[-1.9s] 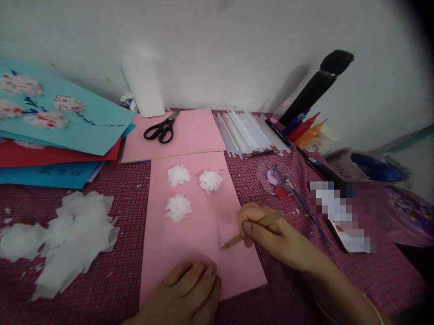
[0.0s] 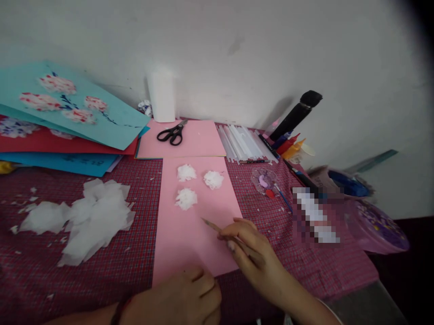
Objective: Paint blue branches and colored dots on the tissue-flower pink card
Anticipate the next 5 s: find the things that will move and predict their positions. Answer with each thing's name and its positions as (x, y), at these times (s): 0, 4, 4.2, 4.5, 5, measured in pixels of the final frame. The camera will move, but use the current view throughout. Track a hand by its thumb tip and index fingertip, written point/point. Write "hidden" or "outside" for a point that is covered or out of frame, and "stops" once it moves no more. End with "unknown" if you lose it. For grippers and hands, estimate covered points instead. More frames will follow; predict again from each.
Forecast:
wooden pencil: (224, 235) (249, 209) stops
black patterned pen with gray end: (257, 162) (258, 165) (257, 202) (238, 250) (245, 261)
right hand: (231, 242)/(221, 243) (269, 170)/(264, 170) (261, 216)/(255, 216) (241, 275)/(232, 266) (248, 288)/(236, 291)

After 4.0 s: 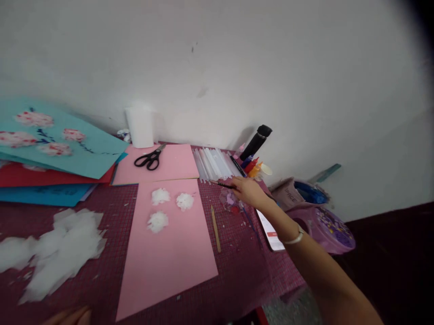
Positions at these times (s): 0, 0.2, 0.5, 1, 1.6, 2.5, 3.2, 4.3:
black patterned pen with gray end: (226, 185) (214, 229) (194, 292) (212, 295) (213, 324) (237, 319) (185, 218) (178, 211)
right hand: (232, 191)/(229, 191) (212, 235)/(210, 235) (188, 285)/(187, 279) (195, 295)/(189, 301) (213, 313)/(197, 296) (236, 280)/(230, 304) (185, 219)/(185, 214) (179, 215)/(177, 210)

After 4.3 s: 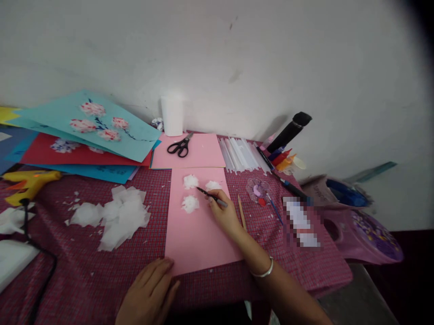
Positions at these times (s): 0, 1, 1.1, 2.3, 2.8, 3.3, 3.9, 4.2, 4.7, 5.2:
black patterned pen with gray end: (212, 196) (215, 202) (216, 203) (220, 261) (211, 293) (214, 305) (234, 218) (228, 212) stops
right hand: (210, 200)/(208, 195) (213, 205)/(210, 202) (214, 206)/(211, 203) (219, 265)/(215, 258) (209, 298)/(204, 289) (212, 309)/(207, 298) (233, 217)/(229, 215) (226, 212)/(222, 209) stops

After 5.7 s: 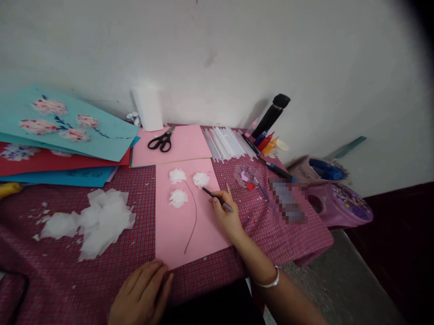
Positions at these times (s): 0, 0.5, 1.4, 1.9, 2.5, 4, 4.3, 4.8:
black patterned pen with gray end: (217, 199) (217, 202) (217, 222) (216, 243) (209, 219) (210, 233) (212, 244) (214, 258)
right hand: (214, 199)/(211, 196) (214, 201)/(211, 198) (214, 222)/(210, 219) (212, 242)/(208, 237) (206, 221)/(202, 217) (207, 233)/(202, 230) (210, 243)/(204, 240) (211, 256)/(205, 253)

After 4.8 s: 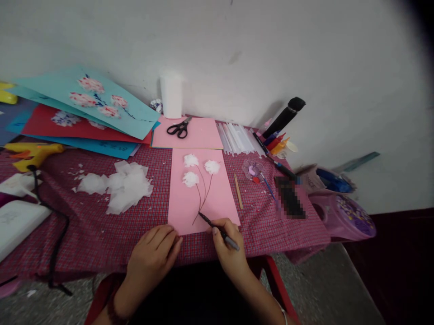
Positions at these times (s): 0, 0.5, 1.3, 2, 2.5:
black patterned pen with gray end: (218, 231) (229, 235) (224, 236) (225, 236) (232, 233)
left hand: (177, 238)/(178, 235) (174, 237)/(177, 230) (189, 239)/(196, 232) (194, 247)/(201, 253) (201, 247)/(204, 252)
right hand: (216, 229)/(211, 226) (228, 235)/(228, 235) (228, 231)/(226, 235) (232, 226)/(227, 235) (238, 224)/(232, 234)

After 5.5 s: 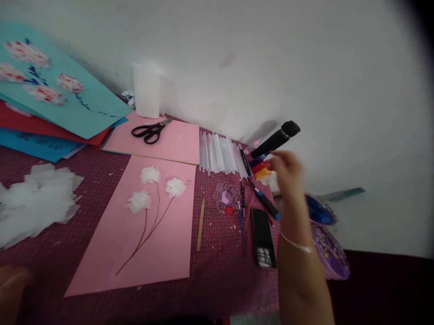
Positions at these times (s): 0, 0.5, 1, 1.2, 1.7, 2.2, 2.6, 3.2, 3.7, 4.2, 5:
black marker with blue end: (245, 162) (245, 159) (206, 205) (161, 318) outside outside outside outside outside outside (95, 312)

